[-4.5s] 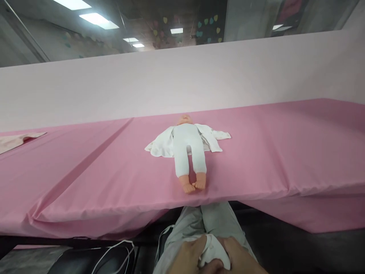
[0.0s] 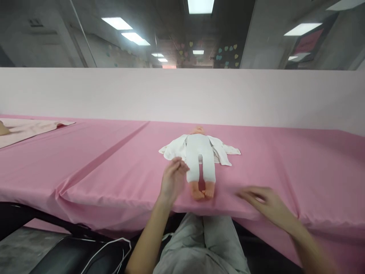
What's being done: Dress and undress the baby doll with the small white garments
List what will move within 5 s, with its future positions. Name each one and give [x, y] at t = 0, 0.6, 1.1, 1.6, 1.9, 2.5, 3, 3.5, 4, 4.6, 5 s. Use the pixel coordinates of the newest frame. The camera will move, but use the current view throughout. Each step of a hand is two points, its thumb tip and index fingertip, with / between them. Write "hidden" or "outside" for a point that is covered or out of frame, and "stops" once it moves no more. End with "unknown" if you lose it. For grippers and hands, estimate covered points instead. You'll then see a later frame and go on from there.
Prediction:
left hand: [180, 162]/[183, 163] [184, 151]/[187, 154] [185, 150]/[185, 147] [182, 150]/[182, 146] [179, 148]/[176, 147] [177, 147]/[177, 151] [176, 147]/[177, 152] [173, 151]/[167, 145] [173, 150]/[172, 147] [178, 149]/[175, 142] [176, 142]/[173, 143]
right hand: [230, 182]/[226, 184] [184, 146]/[183, 147] [186, 148]/[182, 146] [186, 146]/[183, 144] [183, 147]/[179, 146] [179, 148]/[177, 147] [180, 147]/[179, 145] [181, 146]/[178, 145] [185, 145]/[181, 137] [180, 145]/[177, 138] [200, 138]/[199, 136]

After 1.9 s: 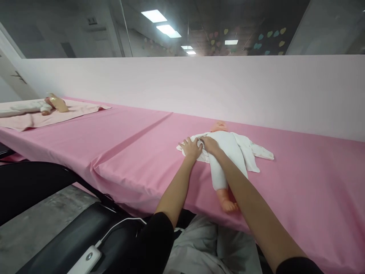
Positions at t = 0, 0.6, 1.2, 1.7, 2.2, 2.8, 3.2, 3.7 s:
left hand: [201, 144]/[197, 141] [198, 142]/[197, 146] [197, 142]/[197, 147] [194, 146]/[189, 138] [194, 144]/[193, 141] [199, 144]/[197, 137] [199, 137]/[195, 137] [198, 137]/[195, 137]
right hand: [205, 143]/[200, 141] [201, 143]/[198, 142] [202, 142]/[200, 140] [202, 142]/[199, 140] [207, 142]/[204, 132] [202, 141]/[200, 132] [226, 135]/[224, 133] [240, 144]/[238, 143]

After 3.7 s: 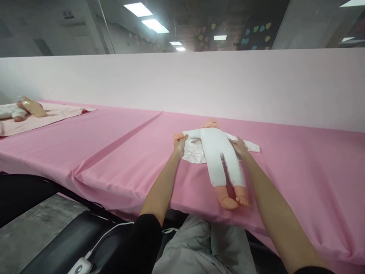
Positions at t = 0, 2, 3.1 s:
baby doll with white cloth body: [217, 146] [217, 146] [209, 146]
right hand: [230, 140]/[229, 139] [236, 148]/[232, 142] [236, 146]/[239, 143]

